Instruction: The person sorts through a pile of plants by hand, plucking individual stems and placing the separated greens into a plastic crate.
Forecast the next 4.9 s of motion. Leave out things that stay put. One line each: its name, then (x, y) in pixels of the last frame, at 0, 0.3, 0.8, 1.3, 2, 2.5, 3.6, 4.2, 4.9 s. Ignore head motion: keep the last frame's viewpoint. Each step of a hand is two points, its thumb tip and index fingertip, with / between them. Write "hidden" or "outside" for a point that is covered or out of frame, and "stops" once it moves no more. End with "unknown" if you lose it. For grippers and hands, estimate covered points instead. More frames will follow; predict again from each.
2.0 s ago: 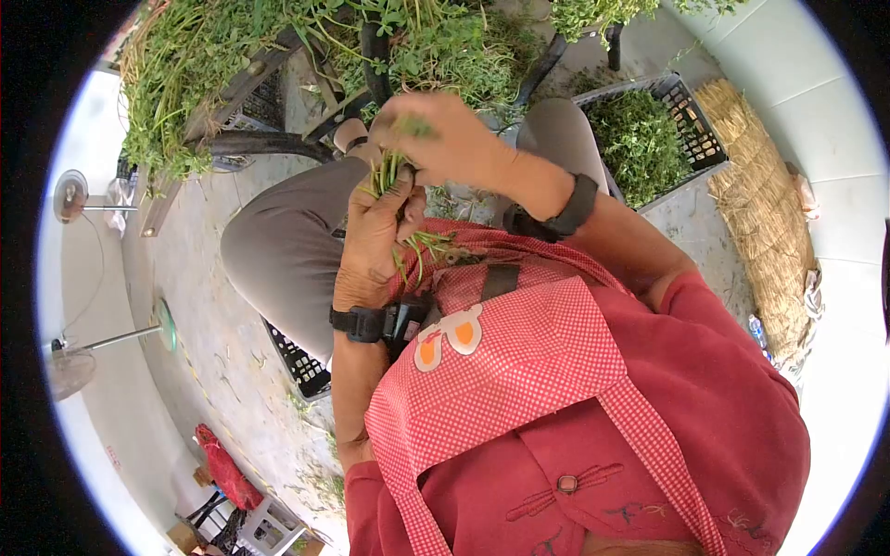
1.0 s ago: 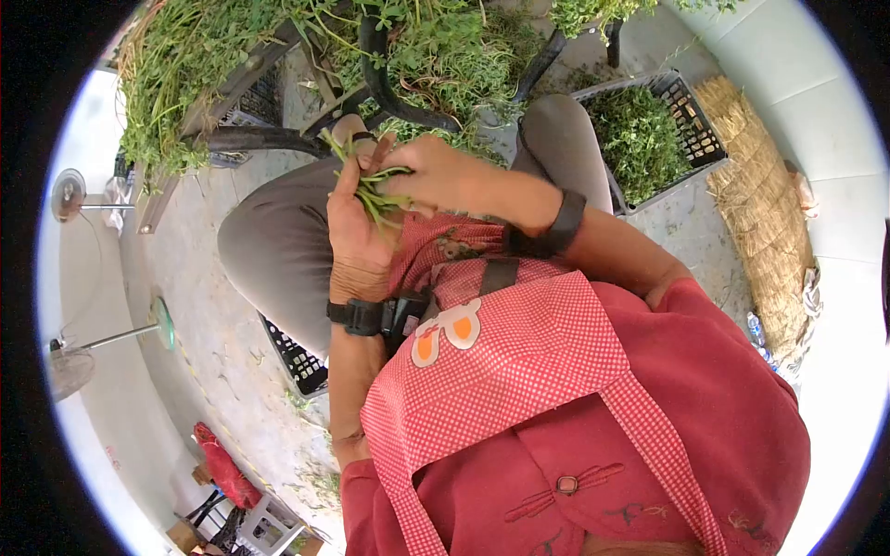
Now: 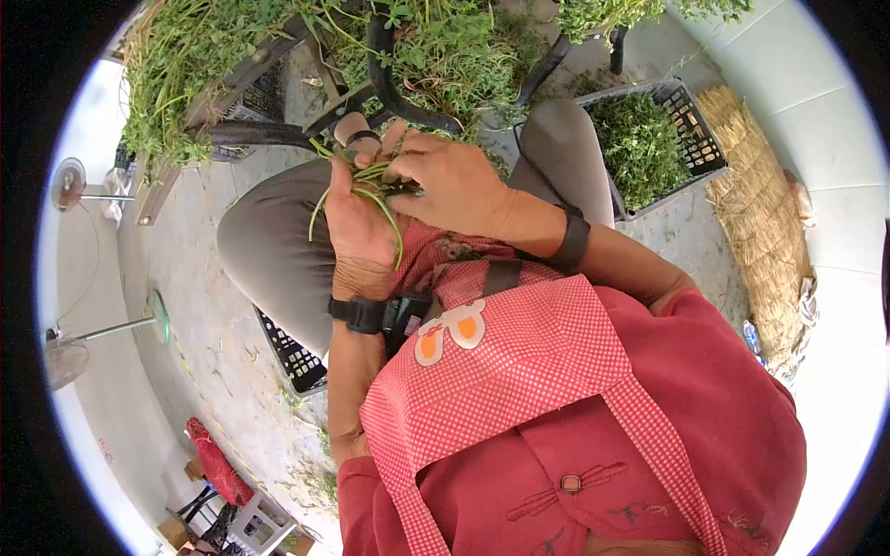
bunch of stripped green stems: (367, 183) (372, 180) (374, 178) (383, 183) (392, 180) (399, 197) (395, 194) (396, 216) (401, 216)
left hand: (333, 156)/(367, 158) (336, 157)/(362, 165) (343, 155)/(372, 147) (352, 153)/(383, 147) (387, 146)/(409, 144) (417, 166)/(419, 164) (404, 175)/(420, 169) (394, 181)/(407, 175) (413, 173)/(425, 173)
right hand: (401, 199)/(395, 179) (403, 167)/(393, 165) (396, 185)/(392, 179) (401, 178)/(402, 183) (425, 137)/(418, 149) (448, 114)/(447, 128) (407, 146)/(402, 151) (455, 107)/(458, 101) (417, 204)/(413, 202)

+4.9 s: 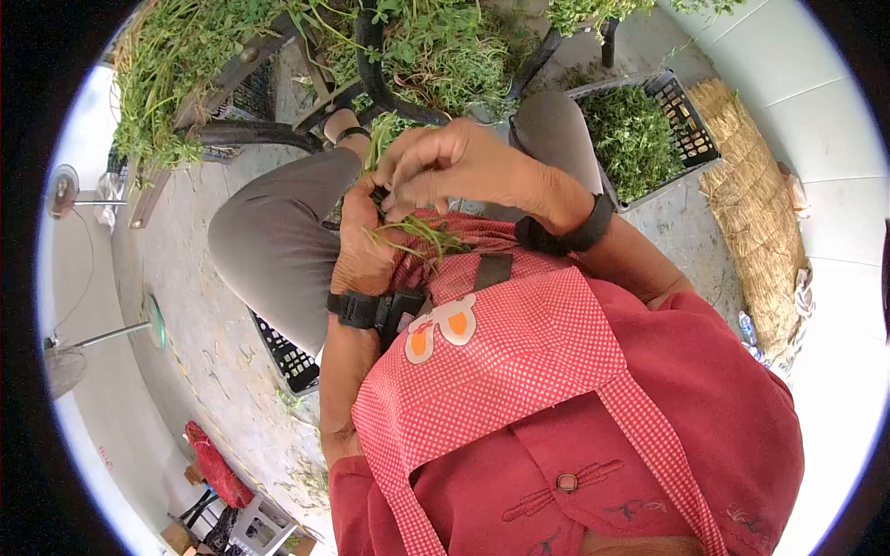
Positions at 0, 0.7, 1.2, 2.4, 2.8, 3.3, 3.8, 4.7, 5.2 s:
bunch of stripped green stems: (389, 211) (391, 195) (368, 177) (241, 314) hidden hidden hidden hidden hidden
left hand: (401, 167)/(413, 167) (368, 157)/(401, 149) (375, 160)/(382, 145) (228, 311)/(230, 306) (213, 285)/(220, 277) (203, 240)/(210, 232) (206, 249)/(207, 241) (203, 252)/(206, 242) (197, 254)/(199, 243)
right hand: (404, 198)/(401, 196) (432, 117)/(413, 119) (478, 60)/(460, 72) (602, 54)/(595, 58) (550, 39)/(546, 47) (532, 77)/(528, 85) (495, 84)/(486, 87) (495, 89)/(492, 94) (524, 99)/(521, 107)

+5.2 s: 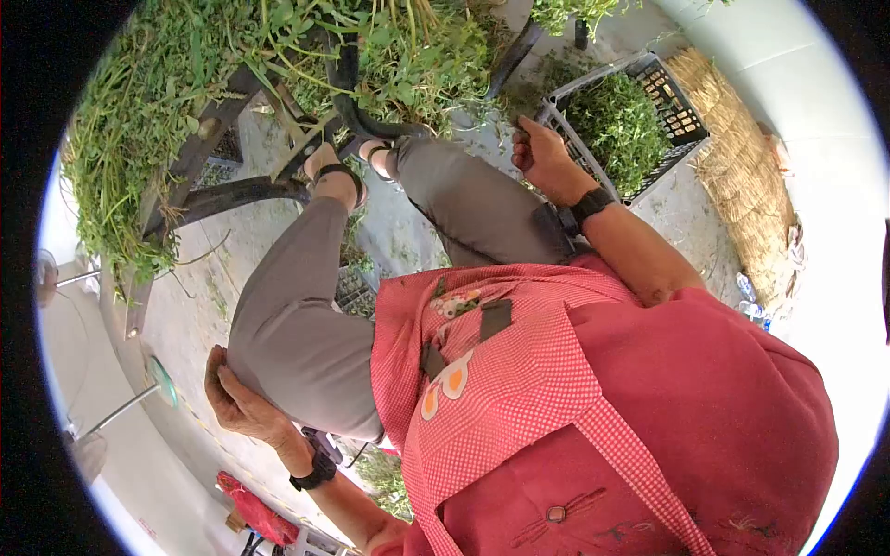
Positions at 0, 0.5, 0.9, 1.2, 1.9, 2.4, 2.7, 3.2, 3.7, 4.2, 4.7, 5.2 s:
right hand: (521, 117)/(519, 126) (547, 111)/(544, 120) (572, 112)/(571, 123) (558, 112)/(555, 123) (557, 112)/(554, 119) (512, 92)/(510, 104) (499, 7)/(491, 27) unknown

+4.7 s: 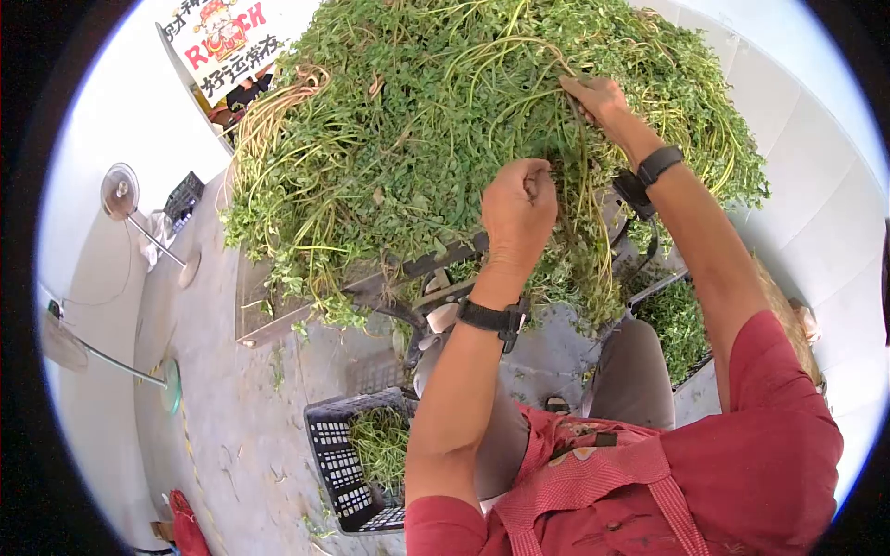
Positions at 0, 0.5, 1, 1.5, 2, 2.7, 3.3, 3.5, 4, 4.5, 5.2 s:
leafy plant with pale root: (590, 215) (593, 219) (585, 210) (577, 206) (563, 226) (540, 261) (479, 262) (469, 261) (484, 265) (527, 302) (548, 307)
leafy plant with long arching stems: (498, 58) (486, 69) (537, 42) (616, 35) (582, 41) (476, 59) (580, 63) (602, 107) hidden hidden hidden
left hand: (544, 174)/(542, 165) (562, 189)/(557, 175) (572, 159)/(567, 151) (566, 125)/(554, 116) (567, 143)/(549, 125) (534, 132)/(541, 146) (479, 167)/(497, 160) (447, 168)/(464, 160) (481, 175)/(498, 165) (567, 234)/(570, 226) (596, 298)/(596, 296)
right hand: (561, 80)/(574, 104) (569, 88)/(566, 94) (580, 83)/(570, 85) (593, 92)/(575, 100) (566, 84)/(550, 103) (517, 61)/(526, 66) (617, 74)/(634, 44) (628, 91)/(639, 60) (553, 216)/(551, 200) (579, 261)/(574, 242) (610, 314)/(599, 295)

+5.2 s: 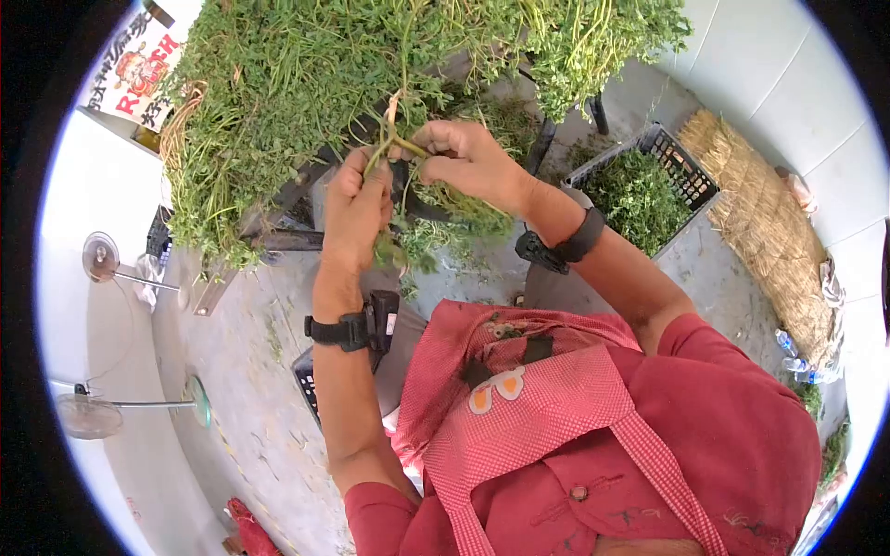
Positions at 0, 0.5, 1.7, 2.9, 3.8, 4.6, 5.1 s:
leafy plant with pale root: (431, 195) (467, 203) (464, 212) (468, 204) (481, 206) (468, 220) (460, 232)
left hand: (386, 159)/(393, 158) (387, 162)/(376, 167) (441, 185)/(433, 176) (403, 175)/(430, 197) (479, 204)/(470, 202) (445, 181)/(458, 200) (461, 194)/(470, 200)
right hand: (424, 171)/(412, 157) (425, 150)/(427, 176) (451, 121)/(436, 131) (464, 93)/(453, 105) (485, 81)/(467, 94) (488, 79)/(469, 89) (474, 92)/(460, 111)

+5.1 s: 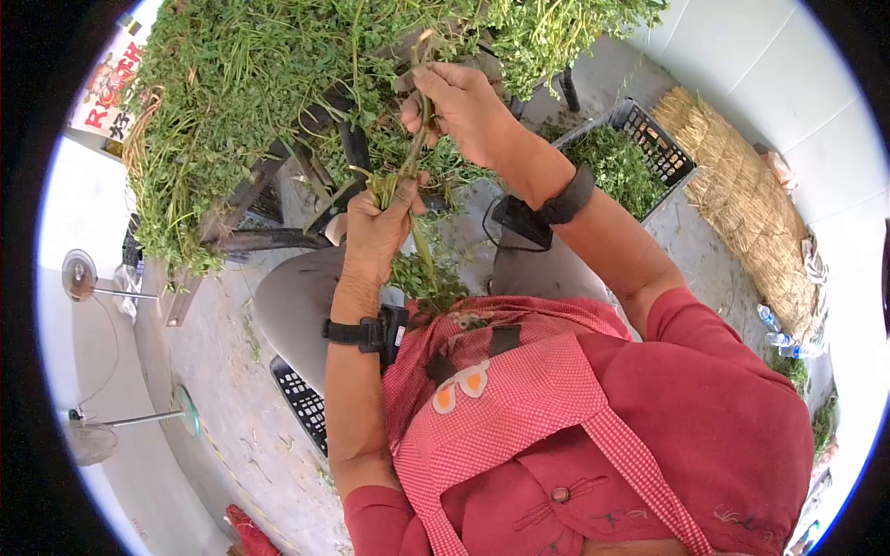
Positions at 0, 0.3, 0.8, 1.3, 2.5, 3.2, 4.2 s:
leafy plant with pale root: (414, 222) (417, 239) (358, 246) (364, 228) (347, 207) (349, 199) (353, 199)
left hand: (414, 181)/(425, 186) (421, 187)/(429, 189) (313, 188)/(326, 186) (300, 173)/(317, 165) (266, 181)/(287, 170) (271, 185)/(293, 175) (267, 189)/(292, 181)
right hand: (423, 71)/(409, 92) (413, 92)/(406, 113) (443, 244)/(448, 240) (375, 211)/(376, 206) (371, 180)/(370, 171) (355, 202)/(357, 188) (355, 194)/(361, 189)

